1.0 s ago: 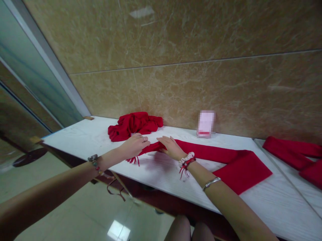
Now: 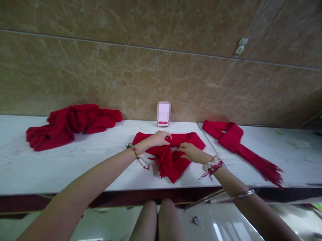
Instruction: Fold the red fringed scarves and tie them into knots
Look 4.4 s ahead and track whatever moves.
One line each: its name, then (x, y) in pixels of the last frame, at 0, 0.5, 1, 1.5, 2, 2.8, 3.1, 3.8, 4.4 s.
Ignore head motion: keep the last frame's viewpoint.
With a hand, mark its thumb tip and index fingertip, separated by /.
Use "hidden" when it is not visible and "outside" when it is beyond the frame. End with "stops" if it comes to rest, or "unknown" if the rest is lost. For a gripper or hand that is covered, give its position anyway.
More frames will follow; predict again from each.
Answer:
red fringed scarf: (170, 151) (173, 152) (176, 152) (175, 150) (175, 148) (178, 146) (179, 148) (178, 151) (176, 151)
left hand: (168, 143)/(171, 142) (164, 147)/(168, 145) (167, 140)/(170, 140) (173, 137)/(177, 137) (168, 145)/(170, 140) (167, 141)/(168, 138) (170, 142)/(170, 139) (169, 147)/(171, 142) (166, 143)/(166, 138)
right hand: (181, 157)/(175, 152) (185, 151)/(179, 152) (191, 147)/(186, 149) (180, 139)/(176, 139) (189, 139)/(185, 139) (199, 152)/(199, 157) (204, 150)/(201, 152) (189, 167)/(184, 158) (187, 157)/(186, 152)

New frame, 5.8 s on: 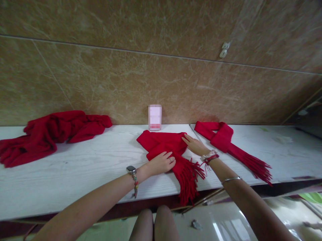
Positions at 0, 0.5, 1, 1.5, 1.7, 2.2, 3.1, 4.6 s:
red fringed scarf: (170, 149) (167, 154) (167, 155) (169, 156) stops
left hand: (171, 164)/(175, 164) (161, 182)/(170, 174) (149, 156)/(152, 151) (159, 175)/(169, 167) (161, 173)/(170, 165) (164, 163)/(164, 167) (160, 173)/(169, 170) (163, 166)/(168, 156)
right hand: (189, 144)/(181, 138) (189, 144)/(180, 138) (177, 171)/(173, 159) (182, 179)/(172, 167) (189, 155)/(184, 146) (186, 144)/(178, 140) (186, 142)/(177, 138) (183, 136)/(186, 130)

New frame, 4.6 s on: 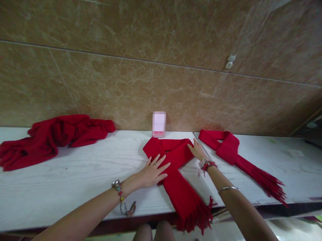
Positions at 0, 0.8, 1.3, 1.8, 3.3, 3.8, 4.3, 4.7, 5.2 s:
red fringed scarf: (172, 163) (167, 164) (168, 165) (170, 163) (227, 141) (227, 144) (231, 144) stops
left hand: (166, 177)/(172, 166) (151, 166)/(156, 160) (151, 151)/(152, 142) (150, 151)/(152, 148) (205, 135)/(202, 132) (202, 136)/(198, 130) (220, 154)/(221, 147) (213, 150)/(219, 142) (210, 146)/(216, 144)
right hand: (187, 144)/(190, 138) (168, 189)/(161, 183) (185, 170)/(180, 163) unknown

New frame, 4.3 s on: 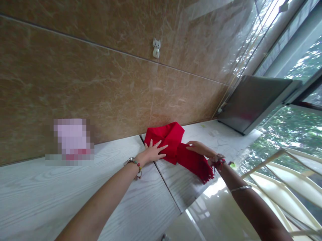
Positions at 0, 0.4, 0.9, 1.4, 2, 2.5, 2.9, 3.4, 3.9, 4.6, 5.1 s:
left hand: (166, 156)/(167, 146) (159, 153)/(164, 142) (156, 149)/(162, 145) (153, 149)/(159, 145) (154, 145)/(156, 146) (154, 146)/(156, 147) (166, 153)/(168, 145) (163, 157)/(167, 151) (161, 163)/(164, 153) (10, 219)/(32, 201) outside
right hand: (186, 148)/(184, 147) (194, 155)/(190, 149) (196, 165)/(189, 160) (188, 159)/(183, 154) (173, 153)/(173, 145) (176, 162)/(174, 156) (181, 162)/(179, 154) (193, 169)/(186, 162) (171, 160)/(169, 150) (85, 191)/(89, 175) (76, 188)/(75, 179)

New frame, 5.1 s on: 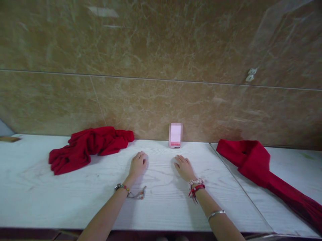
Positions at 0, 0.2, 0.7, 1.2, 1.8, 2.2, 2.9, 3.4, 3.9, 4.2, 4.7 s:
red fringed scarf: (105, 141) (105, 141) (105, 141) (105, 140) (105, 141) (105, 141) (126, 127) (126, 142) (131, 142) (129, 142) (137, 116)
left hand: (144, 160)/(146, 155) (132, 158)/(134, 150) (90, 161)/(81, 155) (91, 162)/(82, 154) (89, 162)/(74, 156) (87, 162)/(73, 156) (93, 159)/(80, 153) (100, 159)/(89, 150) (107, 161)/(102, 150) (107, 161)/(102, 150) (103, 162)/(101, 150)
right hand: (176, 163)/(174, 158) (176, 161)/(172, 157) (126, 148)/(124, 141) (106, 137)/(107, 128) (104, 133)/(101, 132) (108, 130)/(106, 131) (142, 108)/(139, 107) (139, 120)/(137, 116) (112, 144)/(109, 136) (113, 136)/(108, 136) (137, 89)/(131, 89)

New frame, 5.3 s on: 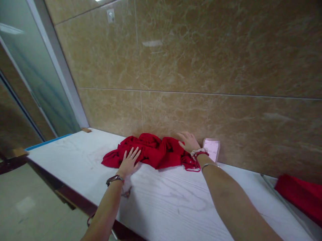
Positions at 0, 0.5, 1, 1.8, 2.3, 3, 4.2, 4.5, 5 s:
red fringed scarf: (174, 152) (174, 151) (176, 156) (211, 192) (222, 188) (222, 188) (222, 188) (222, 188) (210, 199)
red fringed scarf: (133, 151) (133, 151) (133, 151) (133, 151) (140, 150) (140, 142) (137, 145) stops
left hand: (138, 161)/(141, 151) (139, 162)/(142, 152) (138, 161)/(139, 152) (151, 167)/(152, 156) (131, 156)/(123, 148) (135, 148)/(132, 140) (143, 174)/(140, 160) (171, 180)/(168, 165) (193, 169)/(195, 170)
right hand: (179, 141)/(176, 134) (172, 165)/(169, 149) (186, 160)/(182, 152) (232, 185)/(222, 172) (151, 161)/(159, 148) (137, 148)/(143, 138) (151, 184)/(153, 167) (199, 177)/(196, 169) (220, 180)/(215, 174)

